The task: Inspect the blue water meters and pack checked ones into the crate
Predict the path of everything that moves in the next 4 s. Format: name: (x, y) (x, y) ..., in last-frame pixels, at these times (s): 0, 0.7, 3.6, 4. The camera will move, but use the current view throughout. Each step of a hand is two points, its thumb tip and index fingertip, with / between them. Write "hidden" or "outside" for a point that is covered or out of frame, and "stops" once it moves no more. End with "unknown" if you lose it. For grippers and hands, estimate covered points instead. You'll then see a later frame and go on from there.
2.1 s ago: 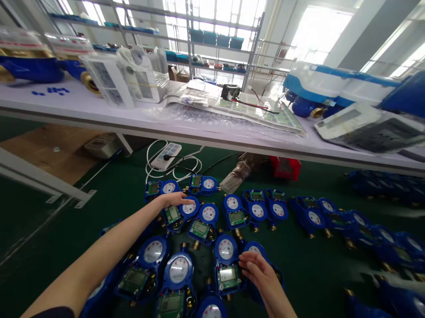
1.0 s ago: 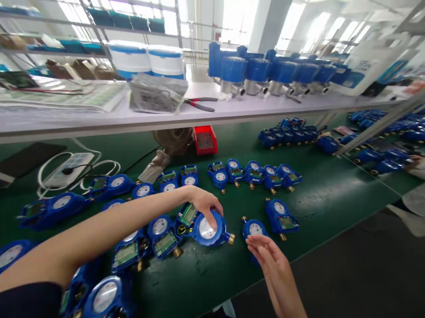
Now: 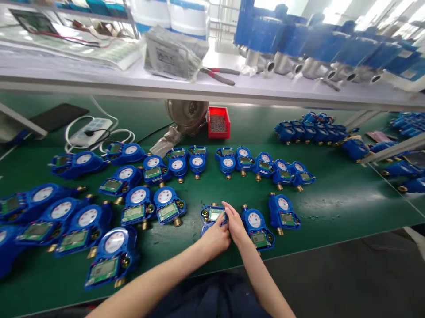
blue water meter: (214, 221) (207, 224) stops
left hand: (226, 245)/(229, 247) (7, 256)/(15, 246) unknown
right hand: (226, 206)/(223, 202) (216, 207)/(217, 202) (217, 209)/(216, 203) (219, 210)/(218, 204)

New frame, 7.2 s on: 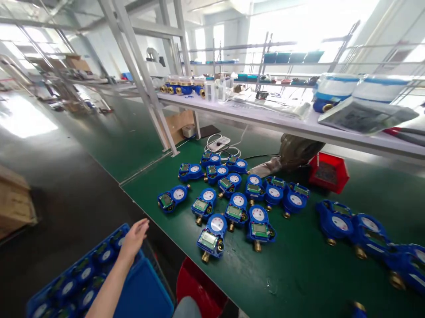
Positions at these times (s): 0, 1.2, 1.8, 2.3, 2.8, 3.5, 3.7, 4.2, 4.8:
blue water meter: (173, 198) (191, 189) (195, 186) stops
left hand: (150, 222)/(150, 218) (197, 179)/(196, 183) (202, 175)/(198, 178) (196, 217)/(196, 220) (205, 217)/(190, 207) (204, 210)/(195, 198) (205, 210)/(194, 198) unknown

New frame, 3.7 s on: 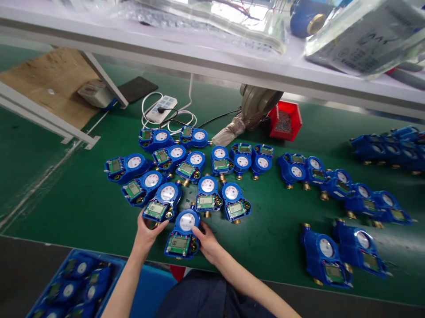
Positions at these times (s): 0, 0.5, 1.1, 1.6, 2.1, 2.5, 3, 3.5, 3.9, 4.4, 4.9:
blue water meter: (363, 249) (363, 249) (363, 249) (365, 254) (419, 262) (383, 264) (245, 270) (221, 254) (219, 251) (218, 249) (225, 261)
right hand: (194, 227)/(196, 219) (212, 243)/(208, 233) outside/(411, 267) (380, 251)/(364, 248) outside/(416, 248) (409, 260)/(375, 235) (251, 259)/(240, 244) (230, 246)/(224, 231) (231, 244)/(226, 228) (232, 240)/(226, 226) (239, 250)/(225, 247)

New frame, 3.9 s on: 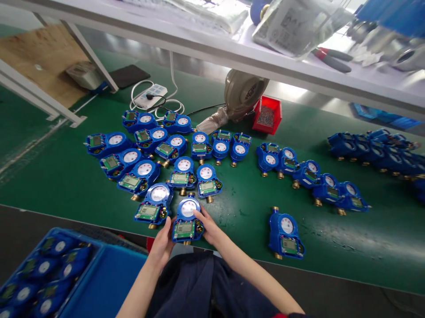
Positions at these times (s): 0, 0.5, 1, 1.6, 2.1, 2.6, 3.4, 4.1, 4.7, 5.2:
blue water meter: (187, 221) (187, 219) (188, 226) (240, 235) (252, 226) (254, 226) (250, 225) (250, 226) (277, 218) (276, 219)
blue water meter: (286, 236) (286, 236) (286, 236) (286, 236) (286, 236) (286, 236) (288, 235) (311, 238) (314, 244) (232, 236)
left hand: (173, 219)/(181, 216) (173, 217)/(180, 213) (173, 223)/(182, 221) (227, 217)/(229, 227) (234, 224)/(236, 222) (251, 220)/(248, 217) (250, 217)/(244, 214) (250, 219)/(245, 216) (280, 217)/(272, 213) (200, 231)/(211, 230)
right hand: (196, 213)/(196, 202) (198, 209)/(197, 200) (200, 214)/(191, 215) (246, 228)/(227, 233) (264, 224)/(257, 215) (280, 236)/(275, 225) (301, 231)/(287, 228) (325, 242)/(301, 233) (334, 239)/(314, 229) (239, 224)/(234, 219)

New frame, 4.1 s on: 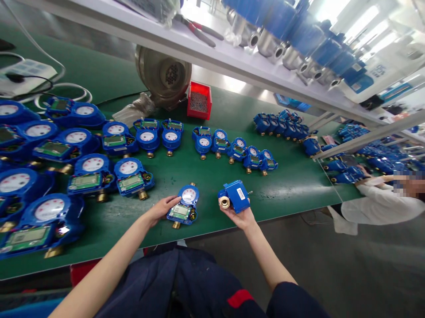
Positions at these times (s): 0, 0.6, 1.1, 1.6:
blue water meter: (184, 205) (210, 190) stops
blue water meter: (235, 196) (228, 199) (155, 219) (105, 228)
left hand: (181, 198)/(182, 198) (210, 188)/(208, 187) (114, 229)/(137, 223) (77, 229)/(101, 223)
right hand: (243, 195)/(228, 195) (237, 189)/(227, 187) (157, 204)/(156, 203) (111, 214)/(117, 213)

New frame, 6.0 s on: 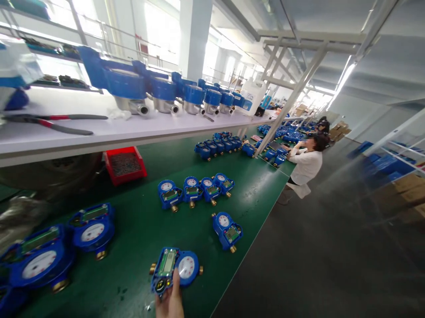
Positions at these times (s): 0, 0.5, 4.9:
blue water meter: (175, 268) (173, 275) outside
blue water meter: (169, 193) (169, 193) (162, 251)
left hand: (183, 274)/(181, 261) outside outside
right hand: (175, 272)/(162, 265) (191, 260)/(185, 258) (168, 237)/(161, 244)

